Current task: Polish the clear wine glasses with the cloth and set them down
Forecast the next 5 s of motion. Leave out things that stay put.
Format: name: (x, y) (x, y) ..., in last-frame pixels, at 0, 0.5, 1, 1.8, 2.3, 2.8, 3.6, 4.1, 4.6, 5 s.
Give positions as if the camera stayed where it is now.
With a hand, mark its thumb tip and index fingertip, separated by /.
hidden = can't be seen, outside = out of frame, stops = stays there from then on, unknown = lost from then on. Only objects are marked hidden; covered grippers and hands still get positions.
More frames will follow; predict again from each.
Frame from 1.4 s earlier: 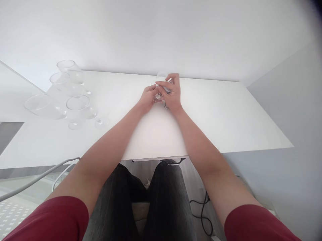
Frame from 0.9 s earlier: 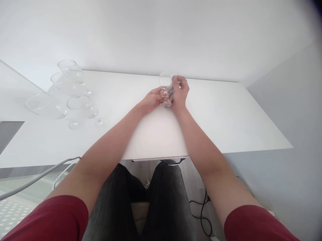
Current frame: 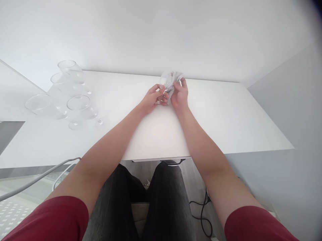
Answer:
clear wine glass: (167, 84) (164, 84) (161, 81) (153, 76) (153, 75) (158, 78) (164, 79) (215, 94) (218, 93) (215, 94)
light grey cloth: (173, 84) (171, 89) (168, 86) (163, 91) (153, 108) (152, 112) (152, 113) (194, 122) (194, 119) (212, 128)
left hand: (167, 85)/(164, 91) (162, 80)/(164, 94) (158, 77)/(163, 93) (160, 83)/(157, 86) (155, 84)/(152, 84) (157, 88)/(155, 86) (158, 89)/(152, 86) (151, 81)/(146, 93) (161, 104)/(154, 110) (127, 137)/(124, 144)
right hand: (174, 77)/(176, 78) (174, 77)/(173, 81) (169, 78)/(169, 81) (163, 84)/(165, 87) (156, 102)/(151, 97) (157, 108)/(152, 101) (157, 106)/(159, 98) (200, 116)/(200, 109) (201, 115)/(203, 110) (192, 122)/(191, 120)

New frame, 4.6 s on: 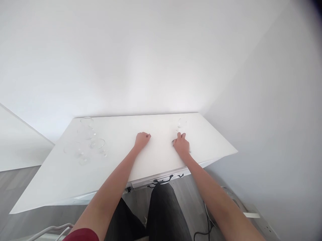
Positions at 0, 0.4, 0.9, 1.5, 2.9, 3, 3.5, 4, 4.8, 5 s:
clear wine glass: (99, 147) (99, 147) (98, 146) (138, 132) (139, 123) (140, 123) (138, 122) stops
light grey cloth: (174, 142) (185, 147) (172, 145) (166, 145) (146, 125) (147, 124) (142, 125) stops
left hand: (149, 135)/(145, 140) (128, 162)/(126, 169) (99, 150)/(106, 146) (137, 126)/(139, 127) (137, 119)/(137, 119) (141, 120)/(140, 119) (139, 119)/(137, 118) (141, 120)/(134, 119) (142, 120)/(143, 120) (142, 121)/(142, 120)
right hand: (177, 139)/(178, 135) (172, 145)/(172, 143) (173, 147)/(171, 143) (168, 143)/(167, 142) (145, 127)/(145, 124) (146, 125)/(148, 125) (139, 128)/(139, 122) (144, 123)/(143, 121) stops

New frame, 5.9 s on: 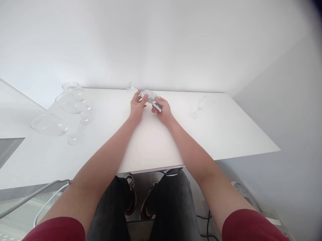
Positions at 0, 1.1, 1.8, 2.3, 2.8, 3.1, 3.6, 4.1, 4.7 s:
clear wine glass: (143, 94) (149, 96) (159, 100) (159, 95) (152, 91) (153, 91) (155, 97) (158, 97) (162, 97)
light grey cloth: (152, 100) (157, 102) (162, 99) (163, 97) (156, 93) (161, 95) (161, 98) (158, 98) (162, 99)
left hand: (148, 94)/(146, 91) (154, 101)/(150, 93) (159, 105)/(160, 100) (158, 103)/(156, 101) (152, 97)/(154, 99) (155, 99)/(155, 101) (155, 100)/(156, 107) (155, 107)/(153, 109) (158, 105)/(155, 112)
right hand: (154, 96)/(153, 99) (160, 91)/(158, 97) (164, 92)/(166, 94) (164, 93)/(168, 99) (155, 94)/(155, 97) (165, 91)/(159, 96) (159, 94)/(152, 97) (151, 98)/(158, 94) (159, 94)/(160, 94)

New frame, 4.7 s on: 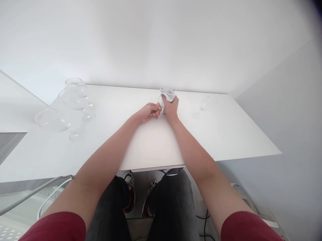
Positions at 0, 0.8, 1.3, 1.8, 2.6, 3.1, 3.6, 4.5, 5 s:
clear wine glass: (166, 96) (160, 99) (166, 97) (167, 101) (165, 97) (171, 98) (155, 95) (154, 96) (155, 98)
light grey cloth: (166, 98) (161, 101) (164, 101) (169, 103) (164, 102) (164, 103) (156, 115) (153, 113) (159, 107)
left hand: (162, 104)/(158, 111) (162, 101)/(160, 110) (165, 105)/(160, 111) (162, 104)/(159, 113) (163, 103)/(159, 110) (159, 101)/(158, 102) (150, 87)/(158, 94) (149, 88)/(156, 94) (151, 90)/(158, 97)
right hand: (162, 93)/(164, 93) (163, 89)/(154, 99) (159, 94)/(159, 96) (177, 96)/(167, 91) (159, 97)/(161, 93) (163, 91)/(160, 95) (151, 101)/(152, 112) (147, 101)/(147, 109) (162, 92)/(150, 103)

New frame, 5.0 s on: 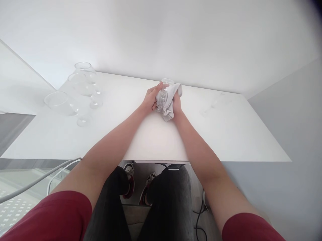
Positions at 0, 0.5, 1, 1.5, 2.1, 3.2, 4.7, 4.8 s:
clear wine glass: (165, 90) (160, 84) (157, 82) (159, 84) (145, 82) (157, 84) stops
light grey cloth: (168, 100) (169, 99) (162, 99) (161, 95) hidden (171, 97) (170, 104) (172, 105)
left hand: (162, 80)/(168, 89) (151, 76)/(162, 80) (150, 77)/(160, 77) (156, 78)/(159, 76) (145, 76)/(143, 71) (160, 79)/(159, 77) (165, 86)/(164, 83) (167, 91)/(165, 85)
right hand: (174, 84)/(159, 95) (172, 84)/(168, 89) (167, 86)/(162, 90) (155, 94)/(158, 93) unknown

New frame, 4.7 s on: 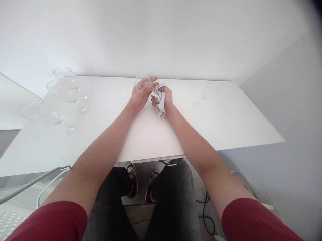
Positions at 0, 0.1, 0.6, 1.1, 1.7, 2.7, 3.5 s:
clear wine glass: (143, 84) (143, 84) (140, 84) (131, 83) (135, 83) (154, 87) (190, 91)
light grey cloth: (159, 100) (161, 101) (156, 98) (156, 97) (147, 111) (150, 124) (171, 124)
left hand: (150, 83)/(150, 80) (152, 88)/(151, 81) (150, 84)/(147, 81) (141, 78)/(137, 80) (140, 77)/(137, 78) (152, 83)/(150, 78) (159, 109)/(149, 105)
right hand: (158, 89)/(157, 91) (157, 89)/(158, 92) (156, 84)/(155, 90) (161, 86)/(160, 87) (151, 101)/(141, 94) (151, 111)/(149, 101) (181, 116)/(181, 105)

